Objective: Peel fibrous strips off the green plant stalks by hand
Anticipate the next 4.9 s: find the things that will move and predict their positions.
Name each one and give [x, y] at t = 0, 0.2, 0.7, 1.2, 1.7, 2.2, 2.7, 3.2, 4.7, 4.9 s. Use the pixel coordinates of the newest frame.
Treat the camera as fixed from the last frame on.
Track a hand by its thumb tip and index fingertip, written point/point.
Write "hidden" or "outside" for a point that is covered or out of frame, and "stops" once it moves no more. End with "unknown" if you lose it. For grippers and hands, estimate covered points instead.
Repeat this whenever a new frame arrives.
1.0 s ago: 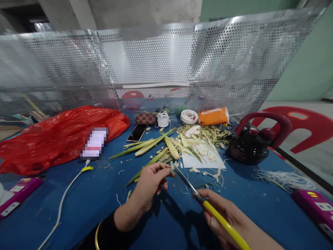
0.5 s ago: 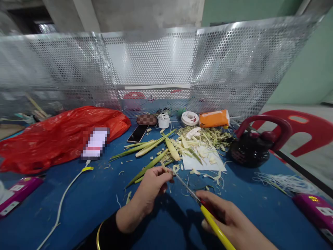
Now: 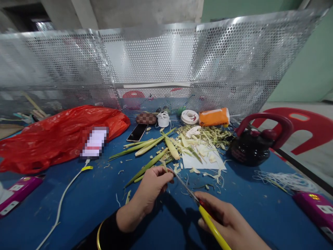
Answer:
scissors with red and yellow handles: [201, 207] [201, 207] [204, 203] [209, 165] [200, 172] [199, 181] [201, 179] [200, 177] [210, 187] [208, 188]
small frayed green stalk piece: [170, 172] [170, 171] [170, 172] [181, 180] [185, 186] [185, 187] [184, 187] [185, 189] [168, 176] [169, 177]
left hand: [174, 174]/[174, 176] [175, 174]/[174, 176] [176, 170]/[174, 174] [185, 179]/[183, 180] [189, 187]/[186, 188] [189, 184]/[189, 188] [188, 185]/[189, 186] [191, 186]/[190, 190] [171, 167]/[167, 168] [172, 168]/[169, 169]
right hand: [197, 218]/[189, 204] [195, 218]/[187, 204] [199, 213]/[193, 194] [198, 177]/[201, 162] [187, 183]/[190, 167] [190, 189]/[191, 169] [191, 188]/[192, 168] [188, 184]/[192, 170] [209, 193]/[200, 174] [210, 193]/[200, 176]

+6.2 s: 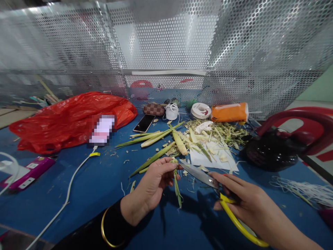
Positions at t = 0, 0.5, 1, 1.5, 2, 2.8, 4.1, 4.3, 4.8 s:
scissors with red and yellow handles: [221, 191] [220, 191] [229, 186] [223, 188] [220, 193] [218, 193] [218, 194] [219, 191] [226, 174]
small frayed green stalk piece: [175, 173] [175, 172] [180, 167] [183, 174] [186, 178] [187, 180] [188, 181] [188, 180] [184, 170]
left hand: [179, 164]/[176, 164] [180, 163]/[176, 164] [183, 164]/[185, 161] [185, 168]/[188, 179] [189, 172]/[191, 185] [189, 172]/[196, 178] [190, 173]/[197, 181] [189, 172]/[195, 180] [188, 170]/[190, 166]
right hand: [220, 196]/[209, 175] [226, 193]/[210, 176] [222, 192]/[217, 167] [219, 197]/[211, 173] [219, 198]/[209, 177] [219, 198]/[207, 177] [225, 195]/[209, 178] [224, 192]/[210, 175] [231, 181]/[226, 164]

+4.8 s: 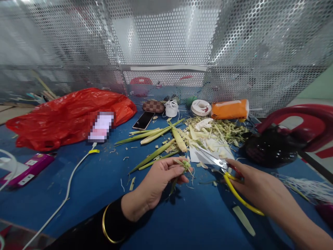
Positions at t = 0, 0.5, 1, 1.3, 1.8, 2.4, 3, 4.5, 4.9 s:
small frayed green stalk piece: [183, 167] [185, 166] [184, 165] [187, 164] [188, 166] [189, 167] [190, 168] [185, 168] [184, 168]
left hand: [187, 167]/[189, 163] [181, 169]/[181, 151] [183, 175]/[186, 156] [189, 169]/[187, 170] [193, 173]/[187, 179] [195, 175]/[188, 178] [194, 174]/[189, 174] [188, 167]/[186, 167] [190, 169]/[186, 170]
right hand: [230, 177]/[226, 161] [217, 170]/[213, 165] [186, 159]/[187, 161] [189, 161]/[190, 161] [187, 164]/[188, 167] [190, 159]/[191, 163] [189, 161]/[191, 164] [188, 163]/[190, 166] [187, 164]/[189, 169]

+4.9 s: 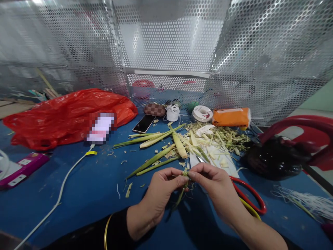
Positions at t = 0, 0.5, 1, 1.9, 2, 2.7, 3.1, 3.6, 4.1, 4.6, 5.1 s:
small frayed green stalk piece: [185, 176] [185, 177] [186, 180] [188, 182] [188, 182] [188, 188] [187, 184] [189, 182] [188, 178] [180, 169] [179, 177]
left hand: [191, 178]/[186, 178] [190, 178]/[185, 178] [191, 178]/[189, 181] [191, 179]/[191, 183] [191, 178]/[191, 182] [192, 186]/[192, 188] [192, 182]/[191, 184] [194, 184]/[193, 182] [193, 181]/[192, 177] [183, 171]/[178, 169] [183, 169]/[179, 173]
right hand: [188, 172]/[190, 177] [187, 173]/[190, 178] [189, 172]/[191, 176] [192, 173]/[193, 179] [191, 175]/[191, 175] [190, 185]/[185, 183] [190, 174]/[193, 179] [190, 170]/[195, 178] [194, 161]/[192, 168] [177, 181]/[179, 191] [177, 183]/[182, 198]

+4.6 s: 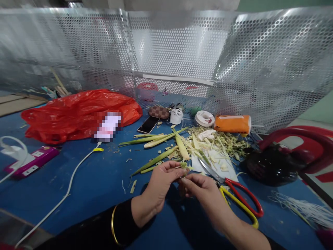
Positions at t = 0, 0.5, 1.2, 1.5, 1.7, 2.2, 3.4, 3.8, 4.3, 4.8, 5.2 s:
small frayed green stalk piece: [184, 169] [183, 176] [187, 171] [187, 171] [188, 171] [186, 170] [184, 166] [185, 166] [183, 165] [202, 156] [213, 152]
left hand: [187, 170]/[181, 169] [186, 168]/[182, 172] [181, 162]/[184, 168] [182, 165]/[184, 169] [180, 163]/[181, 166] [189, 172]/[186, 174] [187, 170]/[183, 166] [187, 168]/[185, 167] [186, 169]/[184, 166] [191, 178]/[192, 177] [193, 185]/[195, 184]
right hand: [181, 179]/[182, 189] [181, 182]/[184, 195] [185, 174]/[186, 187] [186, 174]/[188, 188] [187, 173]/[188, 186] [184, 176]/[184, 185] [180, 180]/[180, 188] [181, 178]/[182, 189] [184, 175]/[181, 179] [199, 164]/[198, 168] [210, 159]/[208, 161]

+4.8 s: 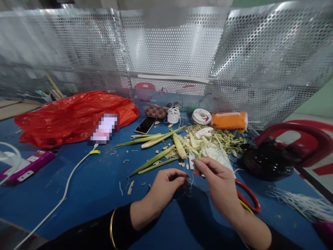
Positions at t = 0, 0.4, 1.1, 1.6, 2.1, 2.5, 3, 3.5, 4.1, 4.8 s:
small frayed green stalk piece: [198, 154] [209, 150] [206, 149] [197, 153] [187, 156] [187, 155] [199, 159] [198, 157] [208, 162] [189, 166]
left hand: [188, 177]/[189, 175] [190, 183]/[192, 182] [187, 172]/[188, 175] [197, 163]/[197, 162] [185, 160]/[187, 160] [183, 160]/[185, 162] [191, 170]/[196, 171] [199, 171]/[198, 175] [203, 187]/[202, 189] [189, 161]/[188, 163]
right hand: [195, 162]/[194, 167] [206, 157]/[204, 160] [202, 162]/[199, 163] [194, 170]/[189, 170] [185, 174]/[185, 183] [187, 172]/[184, 170] [194, 167]/[195, 168] [195, 164]/[195, 164] [208, 157]/[208, 158] [189, 170]/[188, 174]

